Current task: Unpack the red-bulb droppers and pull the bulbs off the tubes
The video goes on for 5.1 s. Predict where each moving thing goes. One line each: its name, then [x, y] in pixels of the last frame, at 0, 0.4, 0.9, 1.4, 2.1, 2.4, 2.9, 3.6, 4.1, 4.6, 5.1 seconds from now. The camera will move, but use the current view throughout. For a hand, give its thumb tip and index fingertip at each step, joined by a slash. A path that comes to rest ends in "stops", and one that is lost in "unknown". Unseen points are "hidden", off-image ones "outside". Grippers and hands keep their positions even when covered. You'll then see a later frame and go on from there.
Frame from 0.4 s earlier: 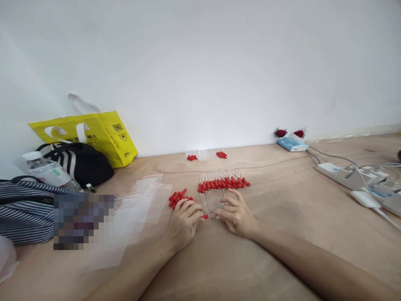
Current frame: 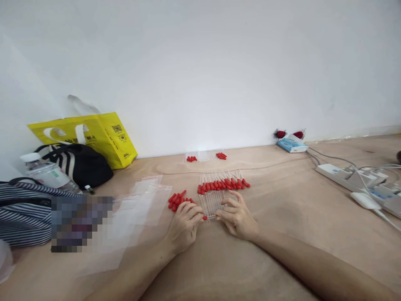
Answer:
red dropper bulb: [204, 218] [197, 214] [168, 191] [166, 195] hidden hidden hidden hidden hidden hidden hidden
clear dropper tube: [212, 217] [220, 208] [214, 197] [203, 200] hidden hidden hidden hidden hidden hidden hidden
red dropper bulb: [199, 191] [199, 191] [199, 191] [199, 191] [191, 187] [194, 196] [201, 215] [207, 218] [207, 221] [192, 202] [170, 194]
clear dropper tube: hidden hidden [200, 180] [200, 180] [194, 179] [192, 177] [214, 213] [214, 216] [215, 220] [219, 200] [208, 205]
left hand: [201, 217]/[206, 221] [193, 215]/[198, 218] [168, 194]/[167, 186] [170, 195]/[170, 194] [189, 187]/[184, 188] [191, 182]/[188, 185] [204, 216]/[201, 218] [207, 219]/[210, 215] [206, 220]/[207, 223] [189, 207]/[194, 197] [174, 194]/[173, 192]
right hand: [219, 217]/[216, 218] [226, 209]/[222, 209] [220, 202]/[214, 200] [203, 208]/[206, 211] [227, 201]/[226, 203] [240, 199]/[237, 200] [222, 219]/[218, 204] [215, 219]/[210, 216] [217, 221]/[214, 221] [229, 206]/[222, 202] [211, 203]/[211, 208]

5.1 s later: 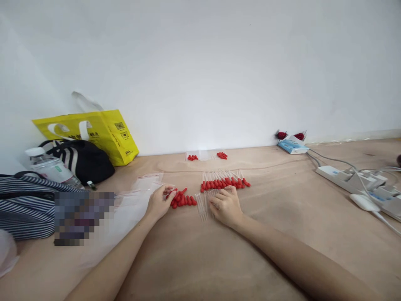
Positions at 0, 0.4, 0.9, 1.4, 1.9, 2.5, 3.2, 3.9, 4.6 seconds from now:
red dropper bulb: hidden [203, 186] [203, 183] [201, 206] [207, 214] [208, 219] [188, 194] [179, 194] hidden
clear dropper tube: hidden [203, 177] [203, 176] [213, 200] [216, 214] [215, 218] [222, 205] [205, 201] hidden
left hand: [175, 191]/[174, 190] [178, 189]/[177, 189] [206, 183]/[200, 189] [197, 208]/[196, 210] [206, 216]/[209, 213] [203, 218]/[206, 222] [182, 197]/[187, 193] [187, 190]/[186, 194] [205, 182]/[198, 188]
right hand: [211, 201]/[210, 205] [199, 216]/[205, 206] [230, 205]/[230, 205] [225, 206]/[223, 189] [219, 215]/[215, 213] [221, 218]/[218, 218] [230, 207]/[225, 203] [197, 211]/[202, 208] [228, 206]/[226, 208]

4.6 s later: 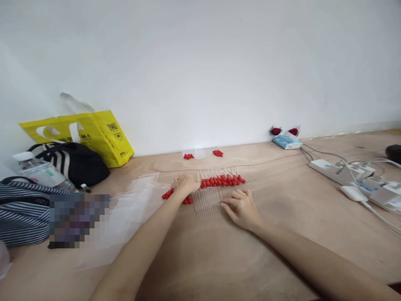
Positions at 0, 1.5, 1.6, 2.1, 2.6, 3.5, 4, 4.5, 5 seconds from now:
red dropper bulb: hidden [206, 216] [206, 216] [194, 201] [183, 184] [196, 183] stops
clear dropper tube: [199, 176] [212, 214] [212, 214] [218, 198] [222, 198] hidden hidden hidden hidden
red dropper bulb: hidden hidden hidden [202, 184] [202, 184] [194, 191] [203, 213] [205, 217] [188, 198]
clear dropper tube: hidden hidden hidden hidden [202, 175] [202, 180] [213, 210] [212, 216] [220, 198]
left hand: [201, 181]/[194, 186] [205, 217]/[206, 220] [204, 216]/[207, 220] [192, 202]/[196, 200] [190, 183]/[185, 184] [191, 194]/[190, 195] [205, 217]/[207, 208] [202, 217]/[209, 219] [187, 201]/[192, 197]
right hand: [223, 203]/[222, 205] [217, 216]/[210, 215] [217, 215]/[212, 214] [229, 200]/[224, 197] [227, 196]/[223, 194] [224, 198]/[221, 185] [215, 213]/[211, 211] [217, 217]/[212, 216] [228, 200]/[223, 198]

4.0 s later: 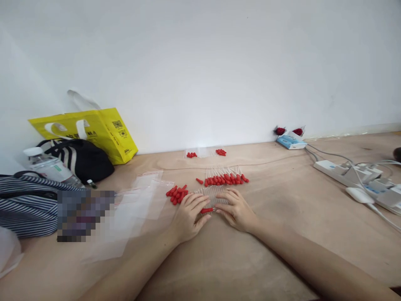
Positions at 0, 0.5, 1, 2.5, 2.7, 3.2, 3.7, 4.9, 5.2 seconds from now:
red dropper bulb: [206, 211] [209, 215] [192, 196] [194, 188] stops
clear dropper tube: [216, 208] [216, 214] [223, 197] hidden hidden hidden hidden hidden hidden
red dropper bulb: hidden hidden [206, 182] [199, 202] [205, 210] [207, 213] [208, 216] [191, 203] [187, 178]
clear dropper tube: hidden hidden [206, 173] [210, 189] [216, 208] [215, 211] [216, 215] [227, 194] [232, 190]
left hand: [209, 214]/[211, 205] [206, 214]/[212, 216] [190, 198]/[195, 194] [196, 206]/[195, 208] [200, 212]/[201, 214] [207, 214]/[212, 210] [207, 215]/[211, 218] [189, 204]/[194, 201] [189, 181]/[190, 179]
right hand: [218, 211]/[214, 209] [220, 215]/[215, 214] [231, 198]/[226, 196] [227, 198]/[228, 182] [220, 211]/[216, 204] [217, 215]/[210, 210] [218, 216]/[212, 215] [233, 197]/[228, 195] [239, 193]/[232, 193]

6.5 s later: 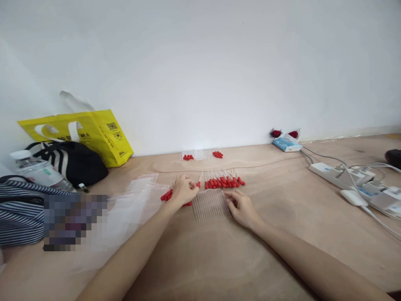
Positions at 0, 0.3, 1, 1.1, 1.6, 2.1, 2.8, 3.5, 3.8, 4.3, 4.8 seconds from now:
red dropper bulb: [198, 185] [192, 212] [201, 218] [201, 218] [189, 215] [173, 196] [176, 184] hidden hidden hidden hidden
clear dropper tube: [201, 176] [205, 205] [210, 216] [209, 217] [215, 209] [230, 195] [226, 201] hidden hidden hidden hidden
red dropper bulb: hidden hidden hidden hidden hidden hidden [207, 185] [207, 182] [200, 180] [198, 212] [201, 215]
clear dropper tube: hidden hidden hidden hidden hidden hidden [206, 176] [207, 174] [202, 172] [211, 209] [212, 214]
left hand: [195, 188]/[195, 190] [186, 214]/[190, 215] [203, 221]/[207, 216] [202, 219]/[206, 218] [190, 215]/[193, 219] [177, 197]/[178, 191] [184, 182]/[181, 185] [212, 181]/[208, 186] [198, 182]/[197, 188] [193, 214]/[194, 214] [202, 221]/[204, 212]
right hand: [230, 200]/[223, 196] [217, 209]/[211, 196] [213, 218]/[208, 216] [213, 218]/[208, 217] [220, 210]/[217, 211] [238, 199]/[232, 195] [230, 197]/[227, 199] [226, 200]/[227, 197] [229, 229]/[225, 192] [218, 210]/[218, 193] [212, 216]/[207, 213]

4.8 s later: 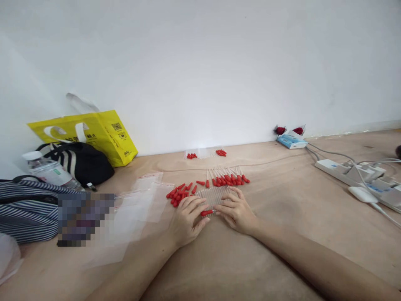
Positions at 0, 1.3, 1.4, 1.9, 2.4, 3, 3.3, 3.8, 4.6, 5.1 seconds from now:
red dropper bulb: [207, 212] [168, 186] [168, 185] hidden hidden hidden hidden hidden hidden hidden
clear dropper tube: [217, 211] [235, 191] [235, 192] [235, 197] hidden hidden hidden hidden hidden hidden
red dropper bulb: [207, 184] [207, 184] [207, 184] [208, 182] [205, 181] [205, 212] [208, 214] [210, 216] stops
clear dropper tube: [207, 175] [207, 175] [207, 175] [208, 174] [206, 173] [218, 205] [219, 210] [219, 214] stops
left hand: [207, 218]/[209, 210] [174, 184]/[173, 187] [174, 183]/[173, 186] [211, 184]/[205, 185] [204, 180]/[202, 184] [203, 212]/[202, 214] [205, 214]/[204, 216] [207, 216]/[206, 218] [210, 216]/[211, 216] [205, 215]/[207, 221]
right hand: [217, 213]/[212, 211] [243, 196]/[234, 194] [240, 197]/[232, 194] [238, 196]/[231, 194] [239, 195]/[235, 192] [228, 206]/[223, 195] [223, 214]/[218, 206] [221, 214]/[217, 211] [222, 216]/[215, 214] [224, 216]/[218, 217]

